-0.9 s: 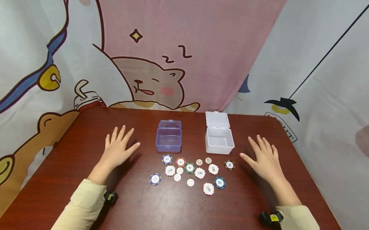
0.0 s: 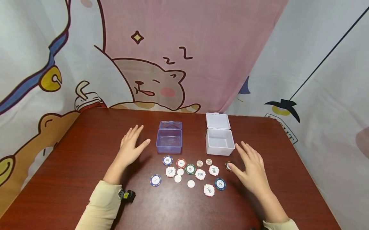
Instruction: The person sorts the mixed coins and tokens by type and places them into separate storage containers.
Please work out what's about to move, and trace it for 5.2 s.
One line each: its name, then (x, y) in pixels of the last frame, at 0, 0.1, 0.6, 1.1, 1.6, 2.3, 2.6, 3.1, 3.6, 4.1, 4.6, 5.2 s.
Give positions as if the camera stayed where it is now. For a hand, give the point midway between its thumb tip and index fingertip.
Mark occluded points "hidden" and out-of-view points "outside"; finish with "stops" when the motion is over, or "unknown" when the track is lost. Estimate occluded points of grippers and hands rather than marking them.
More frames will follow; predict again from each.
left hand: (150, 133) (151, 133) (156, 133) (158, 135) (160, 136) (162, 137) unknown
right hand: (236, 154) (234, 156) (220, 161) (207, 170) (199, 180) (195, 185) (194, 186) (194, 186) (194, 186) (195, 186) (196, 185) (197, 177)

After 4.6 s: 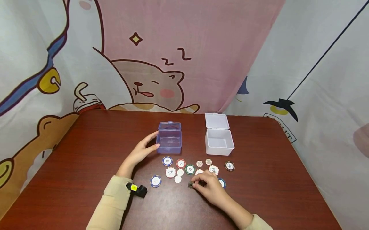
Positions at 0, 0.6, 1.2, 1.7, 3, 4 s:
silver coin: (191, 185) (190, 179) (187, 163) (182, 148) (176, 134) (167, 150)
right hand: (196, 185) (197, 177) (194, 162) (189, 147) (182, 133) (181, 134)

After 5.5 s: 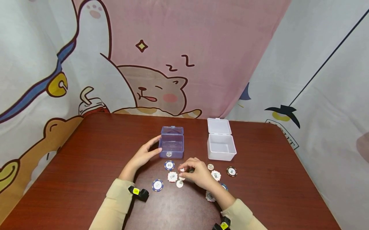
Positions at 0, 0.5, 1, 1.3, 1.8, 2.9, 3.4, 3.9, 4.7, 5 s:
silver coin: (180, 184) (180, 184) (179, 184) (179, 185) (180, 185) (181, 184) (183, 173) (183, 161) (181, 146) (180, 144)
right hand: (183, 173) (183, 181) (183, 185) (183, 185) (183, 185) (186, 181) (189, 171) (190, 160) (188, 146) (187, 143)

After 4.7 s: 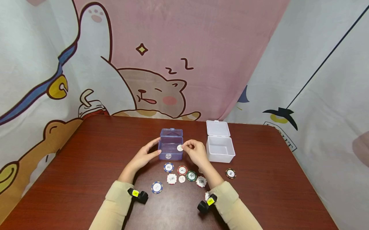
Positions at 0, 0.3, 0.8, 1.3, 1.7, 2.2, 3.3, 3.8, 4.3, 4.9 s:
silver coin: (180, 148) (179, 146) (179, 141) (178, 141) (174, 155) stops
right hand: (187, 148) (186, 145) (185, 141) (185, 141) (185, 141) (184, 141) (184, 165) (185, 174) (184, 180) (184, 181)

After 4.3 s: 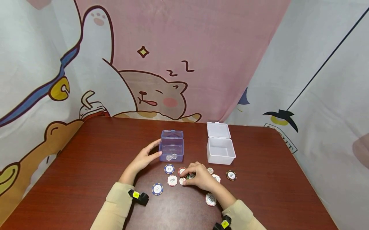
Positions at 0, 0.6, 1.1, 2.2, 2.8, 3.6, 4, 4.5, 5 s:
silver coin: (182, 181) (182, 181) (183, 181) (186, 181) (186, 176) (184, 160) (182, 152) (179, 146) (179, 145)
right hand: (185, 181) (185, 183) (186, 183) (189, 179) (191, 173) (189, 159) (188, 150) (186, 145) (185, 143)

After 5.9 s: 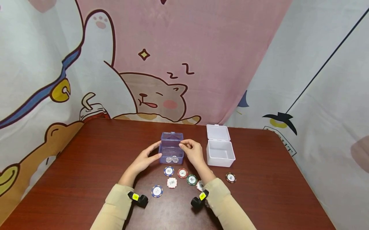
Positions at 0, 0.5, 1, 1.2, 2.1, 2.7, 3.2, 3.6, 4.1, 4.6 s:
right hand: (184, 144) (185, 146) (190, 152) (194, 156) (202, 168) (208, 172) stops

